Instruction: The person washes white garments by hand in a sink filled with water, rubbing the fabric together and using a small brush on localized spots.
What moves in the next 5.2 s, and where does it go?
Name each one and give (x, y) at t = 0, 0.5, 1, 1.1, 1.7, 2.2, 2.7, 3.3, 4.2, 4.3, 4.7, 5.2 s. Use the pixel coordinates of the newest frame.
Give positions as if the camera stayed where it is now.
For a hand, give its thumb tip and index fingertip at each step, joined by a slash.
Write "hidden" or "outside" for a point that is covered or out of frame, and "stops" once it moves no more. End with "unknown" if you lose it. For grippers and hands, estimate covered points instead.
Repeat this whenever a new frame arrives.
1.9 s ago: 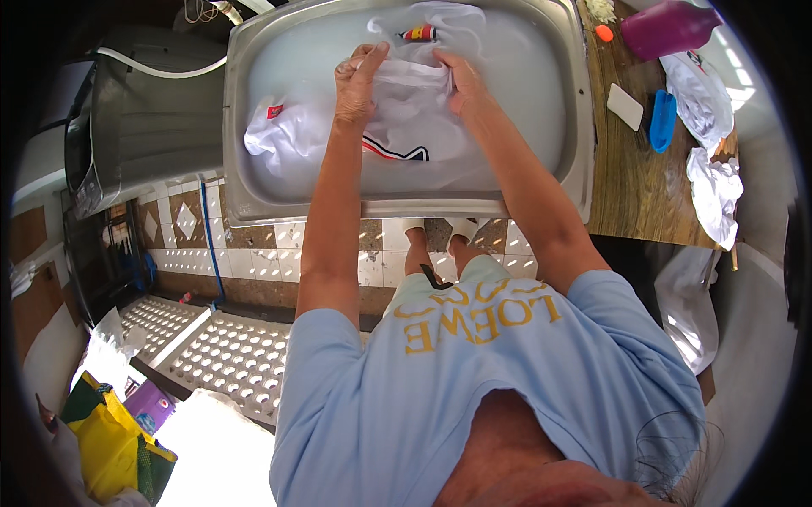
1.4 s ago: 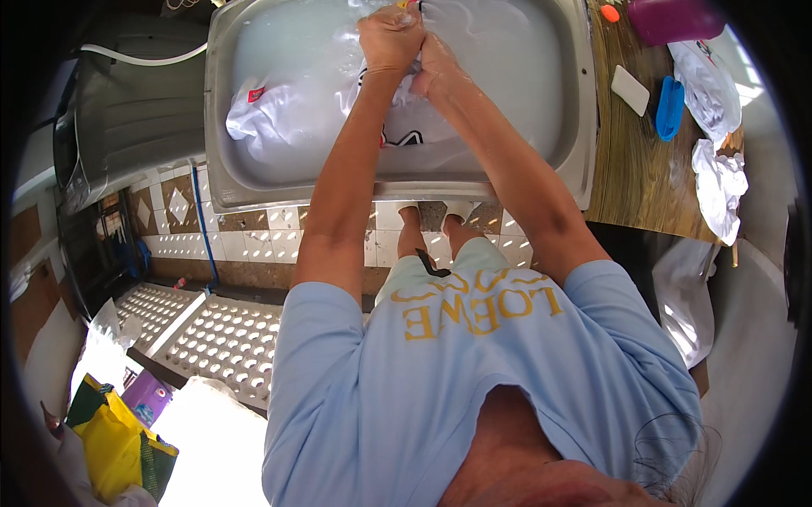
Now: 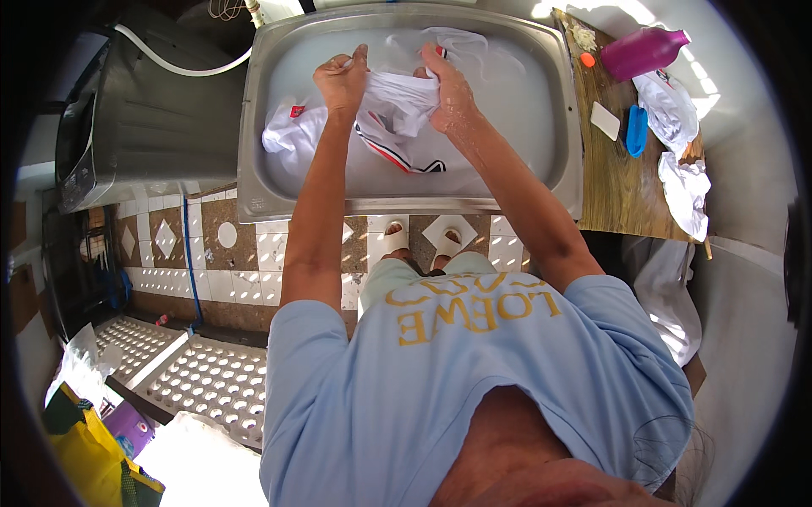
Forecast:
white Dickies logo T-shirt: (398, 114) (383, 105) (413, 112) (406, 103) (363, 121) (347, 136) (357, 149) (365, 141) (364, 128) (362, 128) (366, 132) (354, 134)
left hand: (370, 46)/(364, 73) (340, 94)/(343, 94) (394, 143)/(400, 123) (374, 123)/(378, 103) (268, 33)/(284, 31) (191, 115)/(201, 111) (230, 157)/(232, 155) (260, 100)/(260, 97) (396, 89)/(415, 100) (396, 92)/(411, 106) (404, 92)/(418, 107) (397, 92)/(415, 94)
right hand: (433, 45)/(421, 63) (443, 15)/(434, 36) (469, 9)/(457, 38) (455, 7)/(445, 31) (378, 67)/(386, 39) (446, 96)/(444, 93) (415, 133)/(422, 110) (447, 84)/(437, 88) (458, 94)/(456, 76) (454, 99)/(453, 81) (440, 105)/(439, 96) (451, 96)/(450, 90)

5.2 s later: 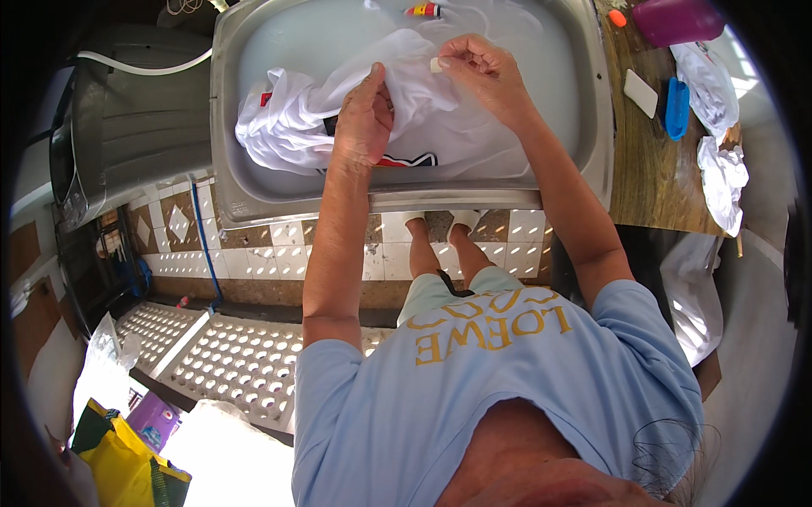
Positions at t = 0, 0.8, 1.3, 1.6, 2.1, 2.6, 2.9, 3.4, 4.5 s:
white Dickies logo T-shirt: (332, 120) (394, 90) (398, 90) (403, 102) (418, 96) (417, 101) (407, 108) (394, 112) (378, 122)
left hand: (378, 64)/(402, 63) (353, 64)/(396, 56) (334, 65)/(392, 50) (363, 77)/(413, 62) (388, 120)/(399, 80) (412, 66)/(398, 61) (396, 82)/(380, 68) (522, 82)/(496, 88) (480, 56)/(457, 73)
right hand: (447, 62)/(445, 55) outside outside (435, 1)/(415, 12) outside (473, 39)/(479, 37) (458, 52)/(457, 50) (451, 30)/(427, 31) (442, 36)/(424, 41)

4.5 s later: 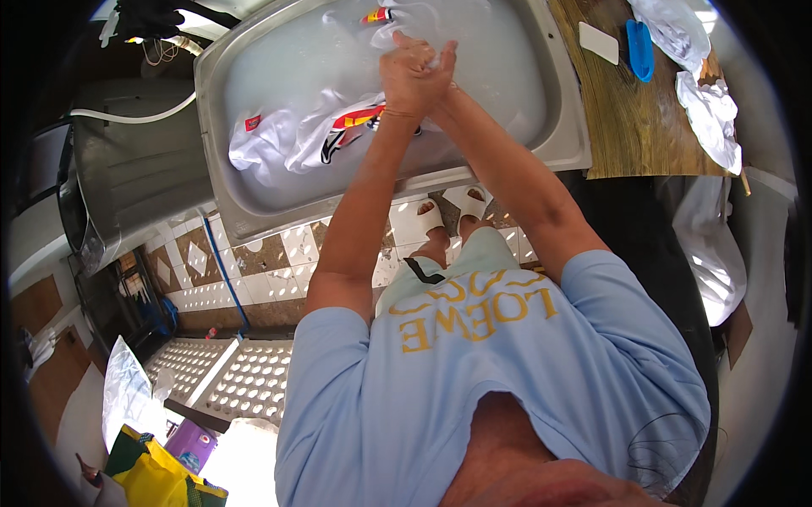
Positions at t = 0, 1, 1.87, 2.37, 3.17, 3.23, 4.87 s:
white Dickies logo T-shirt: (362, 120) (402, 100) (382, 100) (365, 105) (429, 98) (424, 93) (415, 37)
left hand: (443, 42)/(425, 62) (383, 64)/(370, 70) (477, 49)/(473, 58) (438, 21)/(429, 41) (373, 78)/(354, 69) (365, 82)/(347, 77) outside
right hand: (408, 31)/(393, 39) (440, 53)/(450, 49) (425, 28)/(405, 32) (424, 23)/(408, 23) (502, 54)/(504, 48) (537, 38)/(528, 29) unknown

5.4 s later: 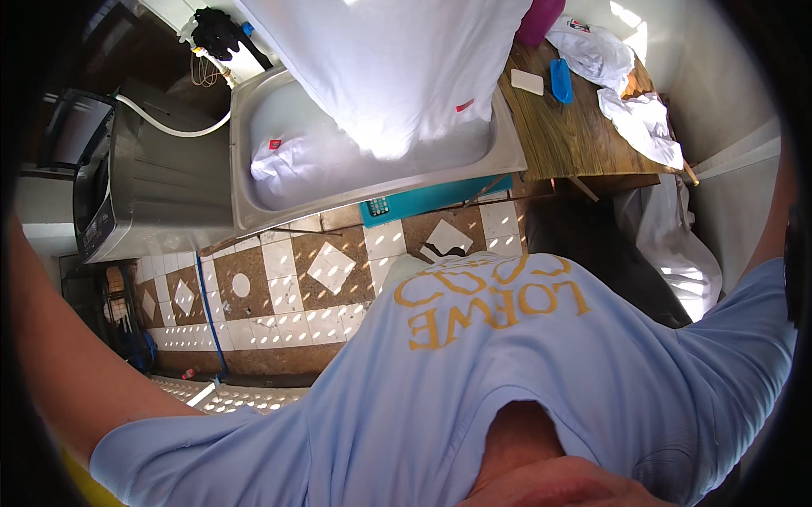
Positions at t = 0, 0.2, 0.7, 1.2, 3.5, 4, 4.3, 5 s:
white Dickies logo T-shirt: (386, 65) (385, 50) (393, 117) (397, 126) (416, 95) (422, 139) (409, 124) (433, 136)

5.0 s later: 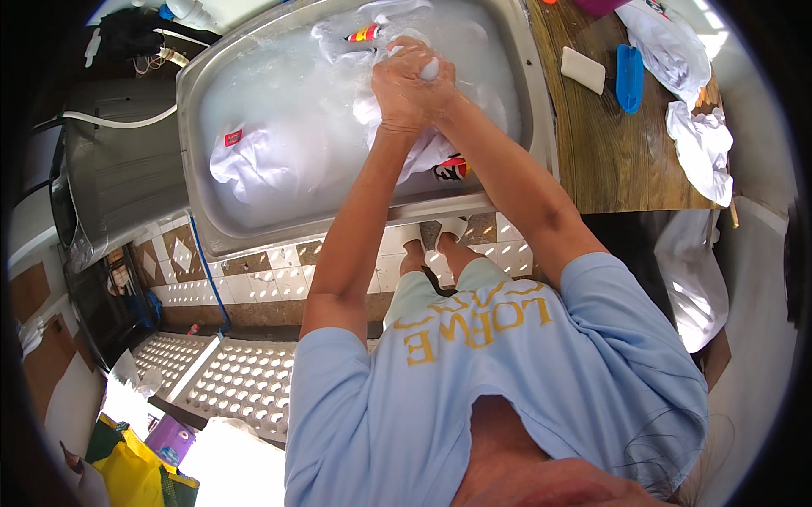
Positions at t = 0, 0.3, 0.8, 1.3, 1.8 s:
white Dickies logo T-shirt: (425, 133) (371, 130) (391, 122) (341, 120) (344, 117)
left hand: (408, 44)/(396, 47) (325, 73)/(290, 76) (312, 94)/(320, 103) (290, 82)/(295, 84) (254, 125)/(251, 102)
right hand: (389, 45)/(374, 45) (415, 72)/(408, 49) (473, 65)/(472, 39) (432, 51)/(440, 58) (477, 24)/(471, 31)

